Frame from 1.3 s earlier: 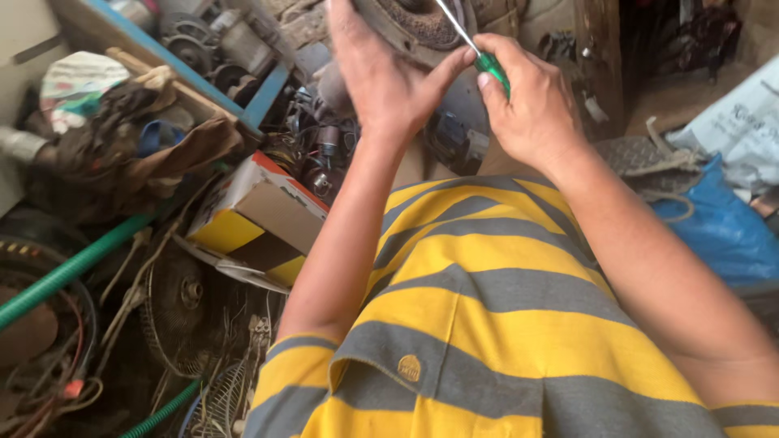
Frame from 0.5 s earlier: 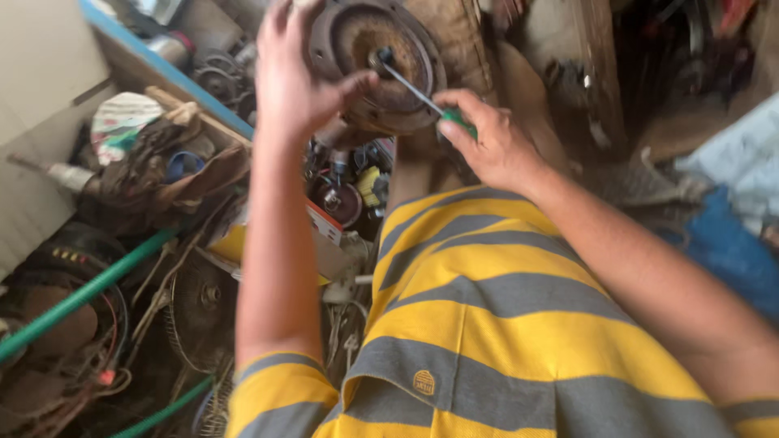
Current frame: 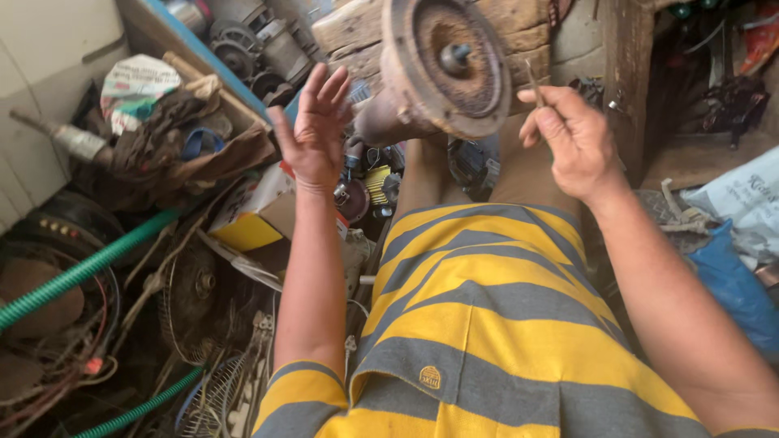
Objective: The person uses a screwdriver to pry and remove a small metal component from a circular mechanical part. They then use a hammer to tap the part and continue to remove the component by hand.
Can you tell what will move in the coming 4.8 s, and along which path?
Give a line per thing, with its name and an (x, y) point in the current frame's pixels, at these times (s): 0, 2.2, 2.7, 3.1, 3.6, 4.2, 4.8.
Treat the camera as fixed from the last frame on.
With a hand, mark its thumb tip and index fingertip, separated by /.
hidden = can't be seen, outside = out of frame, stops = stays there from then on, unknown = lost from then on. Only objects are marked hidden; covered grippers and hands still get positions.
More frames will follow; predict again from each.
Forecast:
rusty circular pump flange with rotor: (438, 71) (438, 71) (438, 71) (426, 24) (419, 58) (428, 45) (448, 60)
green-handled screwdriver: (539, 100) hidden hidden (523, 74) stops
dark grey rag: (164, 128) (208, 256) (301, 168) (370, 12) (363, 61) (366, 74) (396, 37)
left hand: (269, 111)/(323, 62) outside (283, 152)/(271, 139) (424, 82)/(394, 31) (379, 103)/(374, 78) (372, 139)/(380, 125) (397, 63)/(400, 55)
right hand: (541, 109)/(526, 93) (221, 248)/(209, 204) (351, 177)/(327, 124) (412, 25)/outside (408, 30)/outside (417, 32)/outside (452, 83)/(469, 35)

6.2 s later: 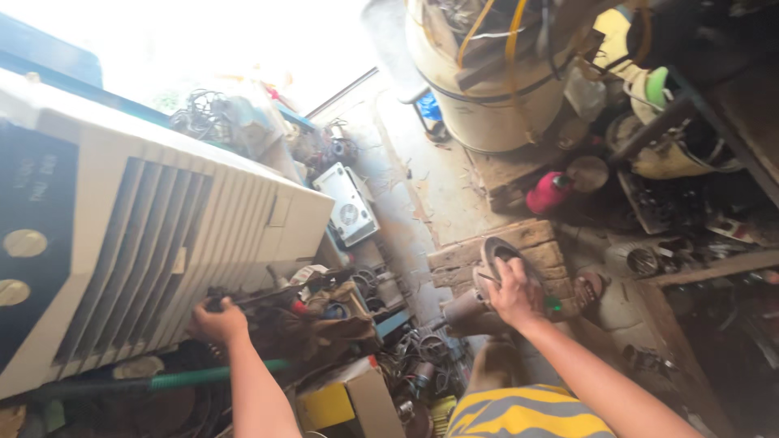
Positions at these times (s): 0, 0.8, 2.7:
rusty circular pump flange with rotor: (489, 282) (510, 281) (512, 301)
dark grey rag: (222, 304) (330, 287) (330, 287)
left hand: (232, 292)/(198, 297) (504, 327)/(484, 293) (518, 315)/(492, 283)
right hand: (486, 282)/(497, 259) (549, 294)/(547, 291) (543, 285)/(552, 285)

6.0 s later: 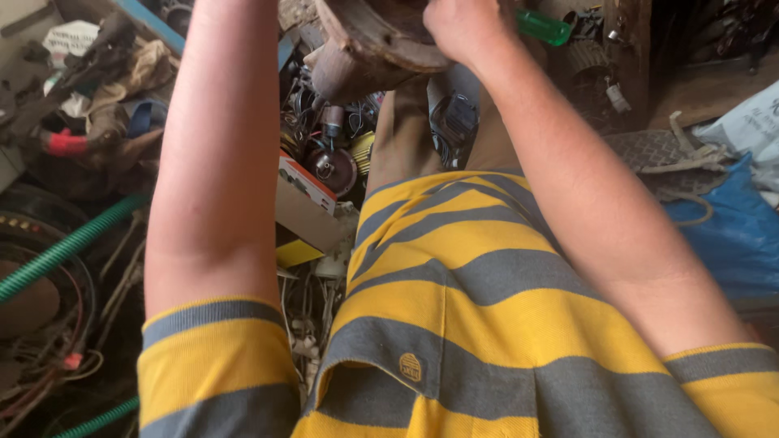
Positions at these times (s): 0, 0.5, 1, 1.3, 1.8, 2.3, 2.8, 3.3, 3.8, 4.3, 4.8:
rusty circular pump flange with rotor: hidden hidden (390, 5) outside outside outside outside outside outside (404, 1) outside
green-handled screwdriver: (526, 22) (542, 18) (552, 25) (625, 24) outside outside outside outside outside hidden hidden
file with blue and orange handle: hidden hidden hidden hidden hidden hidden hidden hidden outside (634, 112) (521, 26)
right hand: (438, 3)/(441, 3) (426, 0)/outside outside (621, 32)/(601, 35) outside outside outside outside outside/(728, 7) (617, 176)/(612, 140) (540, 90)/(529, 70)

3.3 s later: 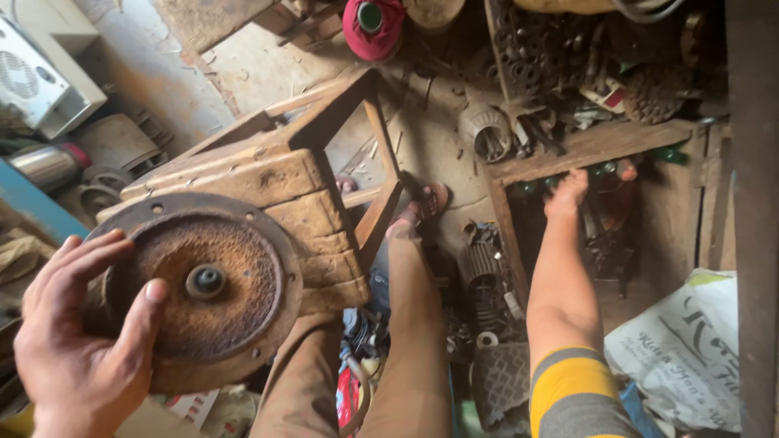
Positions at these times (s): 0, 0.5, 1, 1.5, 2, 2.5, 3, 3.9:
rusty circular pump flange with rotor: (201, 290) (190, 289) (214, 301) (213, 279) (191, 282) (227, 260) (248, 260) (265, 274)
file with blue and orange handle: hidden (541, 245) (467, 413) (345, 321) (277, 365) (282, 357) (306, 340) hidden
left hand: (159, 285)/(121, 257) (177, 260)/(146, 230) (226, 256)/(207, 233) (225, 251)/(210, 227) (150, 269)/(57, 195) (240, 316)/(208, 275) (248, 287)/(224, 262) (257, 280)/(232, 259)
right hand: (576, 148)/(561, 156) (565, 269)/(571, 275) outside/(454, 433) (366, 384)/(361, 356) (305, 406)/(298, 360) (287, 364)/(278, 337) (277, 329)/(254, 296) unknown

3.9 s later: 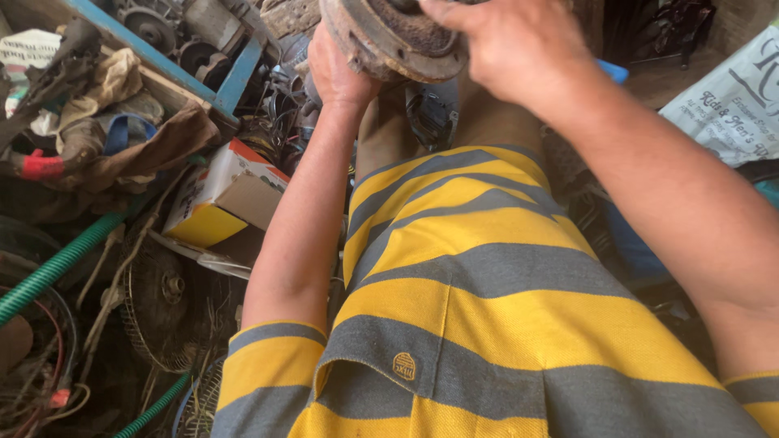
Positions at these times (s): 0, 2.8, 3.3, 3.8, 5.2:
rusty circular pump flange with rotor: (396, 30) hidden hidden (374, 8) outside
file with blue and orange handle: hidden (501, 95) (507, 91) (439, 27) outside

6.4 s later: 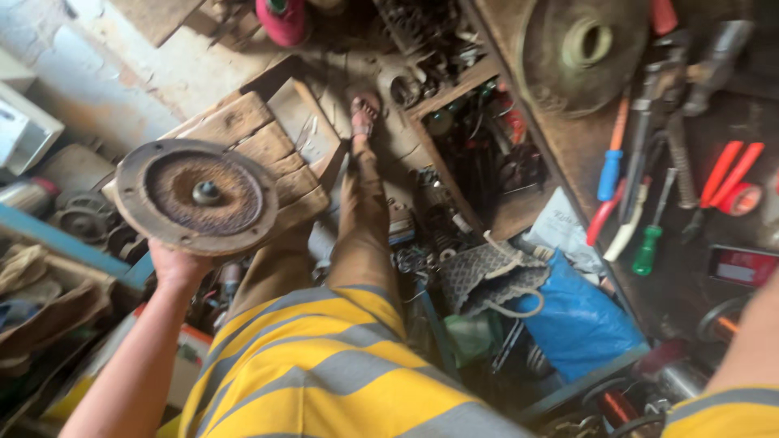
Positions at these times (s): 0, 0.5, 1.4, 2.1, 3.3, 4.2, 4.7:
rusty circular pump flange with rotor: (198, 197) (204, 193) (222, 252) (155, 146) (161, 155) (184, 227) (178, 200)
thin yellow blade: hidden hidden (341, 300) hidden (247, 153) (266, 181) (280, 202)
left hand: (218, 231)/(202, 215) (209, 247)/(165, 210) (309, 286)/(318, 278) (134, 143)/(127, 140) (230, 158)/(211, 155) (309, 292)/(341, 270) (145, 205)/(112, 170)

